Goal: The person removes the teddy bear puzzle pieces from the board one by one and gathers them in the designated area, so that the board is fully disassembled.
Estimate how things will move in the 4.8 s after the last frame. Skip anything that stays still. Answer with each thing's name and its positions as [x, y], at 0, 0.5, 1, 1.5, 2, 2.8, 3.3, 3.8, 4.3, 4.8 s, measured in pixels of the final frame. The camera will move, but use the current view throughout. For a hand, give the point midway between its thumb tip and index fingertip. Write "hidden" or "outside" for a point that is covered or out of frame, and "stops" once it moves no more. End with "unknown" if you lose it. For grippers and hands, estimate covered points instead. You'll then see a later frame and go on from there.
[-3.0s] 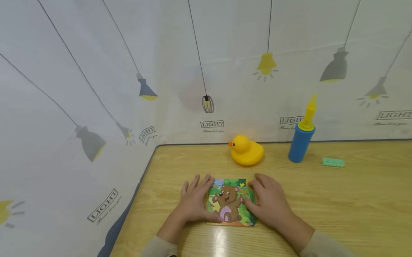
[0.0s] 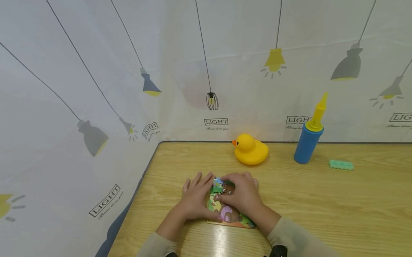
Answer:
blue and green corner puzzle piece: [220, 186] [219, 186] [219, 186] [230, 189] [249, 189] [263, 190] [271, 188] [272, 185] stops
right hand: [218, 186] [220, 184] [222, 184] [232, 187] [251, 187] [265, 186] [271, 186] [272, 183] [273, 181] [274, 179]

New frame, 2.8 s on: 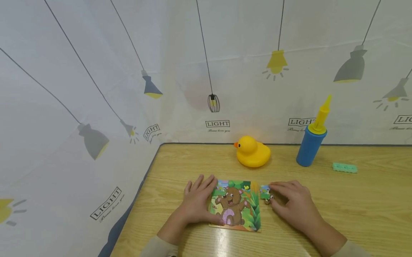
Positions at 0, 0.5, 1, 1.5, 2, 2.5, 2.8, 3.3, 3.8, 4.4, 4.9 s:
blue and green corner puzzle piece: [265, 193] [273, 191] [274, 188] stops
right hand: [267, 189] [274, 188] [274, 186] [275, 184] [276, 182] [267, 182] [258, 184] [237, 188] [235, 188] stops

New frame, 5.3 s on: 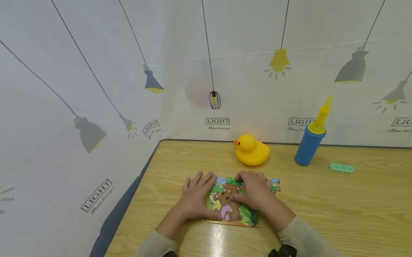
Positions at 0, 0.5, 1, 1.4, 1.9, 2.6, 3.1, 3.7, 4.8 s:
puzzle piece with bear's head and ears: [232, 185] [232, 185] [233, 185] [232, 185] [230, 186] [234, 192] [256, 193] [290, 188] [302, 187]
right hand: [231, 187] [231, 187] [231, 185] [229, 184] [228, 185] [235, 189] [257, 190] [288, 186] [300, 184]

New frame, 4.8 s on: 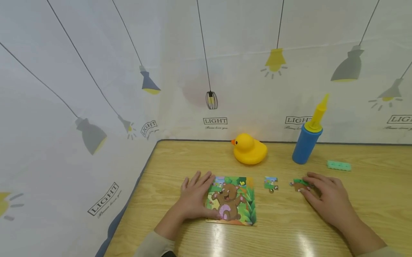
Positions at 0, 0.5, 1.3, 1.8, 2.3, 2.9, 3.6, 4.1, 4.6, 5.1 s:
right hand: [297, 181] [297, 181] [296, 179] [282, 181] [252, 185] [242, 185] [241, 186] stops

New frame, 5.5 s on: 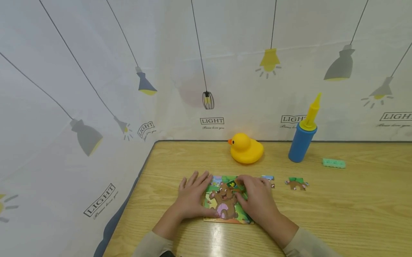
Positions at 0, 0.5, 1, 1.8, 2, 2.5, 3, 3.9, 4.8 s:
green and orange corner puzzle piece: [236, 186] [236, 188] [254, 189] [312, 186] [322, 186] [325, 185] [327, 186] [327, 187] hidden
right hand: [235, 184] [232, 187] [251, 189] [306, 185] [314, 184] [319, 182] [322, 181] [321, 180] [292, 184]

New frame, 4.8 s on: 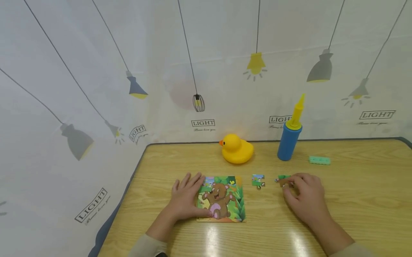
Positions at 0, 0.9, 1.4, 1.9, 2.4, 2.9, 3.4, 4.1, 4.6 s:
right hand: [281, 181] [228, 191] [211, 195] stops

